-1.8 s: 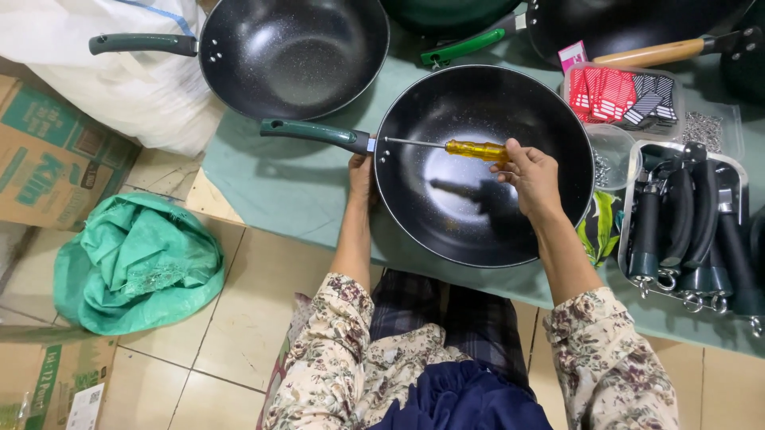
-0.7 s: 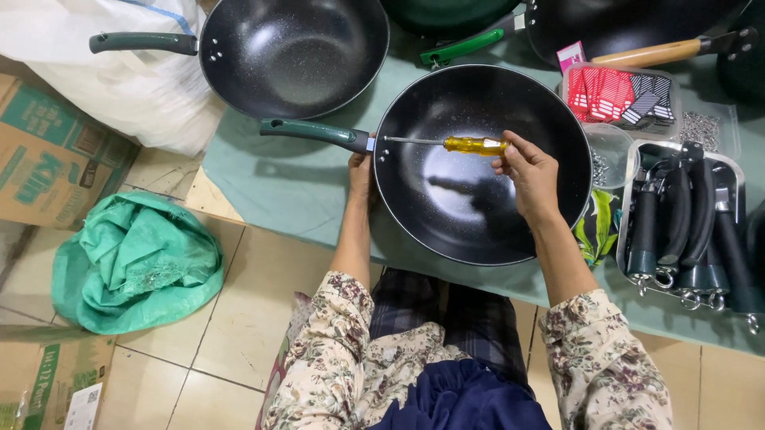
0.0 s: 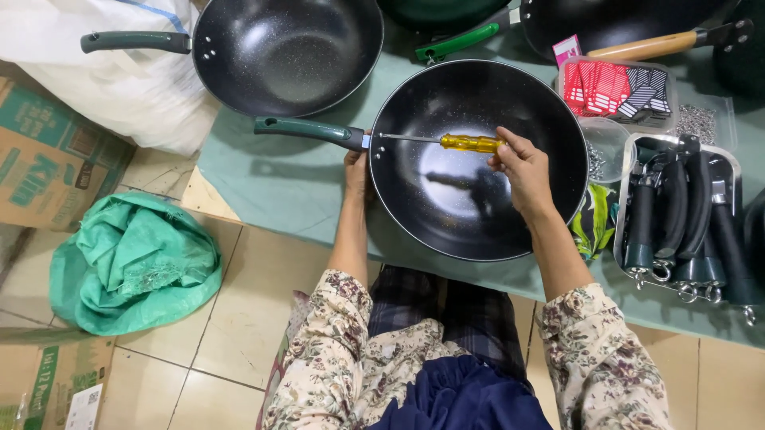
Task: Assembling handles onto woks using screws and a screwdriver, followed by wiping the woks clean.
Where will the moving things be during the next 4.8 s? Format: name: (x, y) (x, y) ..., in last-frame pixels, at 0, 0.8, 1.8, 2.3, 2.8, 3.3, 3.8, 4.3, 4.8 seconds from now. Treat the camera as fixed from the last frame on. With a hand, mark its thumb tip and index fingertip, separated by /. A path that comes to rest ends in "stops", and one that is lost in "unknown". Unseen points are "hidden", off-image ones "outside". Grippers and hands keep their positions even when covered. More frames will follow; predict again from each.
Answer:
right hand: (501, 143)/(498, 129) (499, 147)/(500, 130) (502, 146)/(499, 138) (501, 148)/(498, 141) (503, 148)/(498, 141) (502, 149)/(498, 142) (500, 154)/(495, 142) (501, 155)/(499, 144) (498, 157)/(498, 149)

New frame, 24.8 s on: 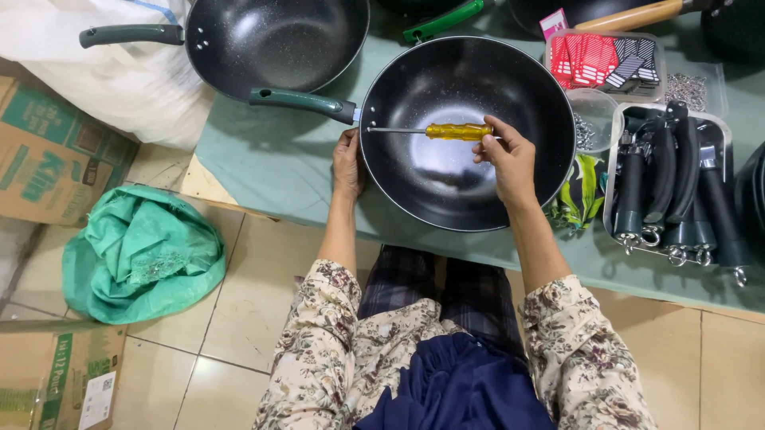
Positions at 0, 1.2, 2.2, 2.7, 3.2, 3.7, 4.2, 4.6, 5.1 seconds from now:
yellow-handled screwdriver: (432, 131) (433, 134) (433, 131) (433, 133) (433, 132) (433, 132) (435, 138) (482, 165) (619, 297)
left hand: (358, 130)/(362, 132) (359, 130)/(360, 126) (360, 129)/(361, 127) (359, 128)/(362, 130) (359, 129)/(363, 129) (358, 129)/(363, 130) (355, 143)/(354, 138) (442, 199)/(445, 185) (598, 332)/(613, 305)
right hand: (485, 135)/(485, 120) (488, 130)/(484, 125) (488, 131)/(490, 116) (490, 124)/(485, 122) (490, 133)/(487, 121) (487, 135)/(486, 120) (490, 143)/(491, 127) (538, 198)/(548, 179) (634, 363)/(655, 359)

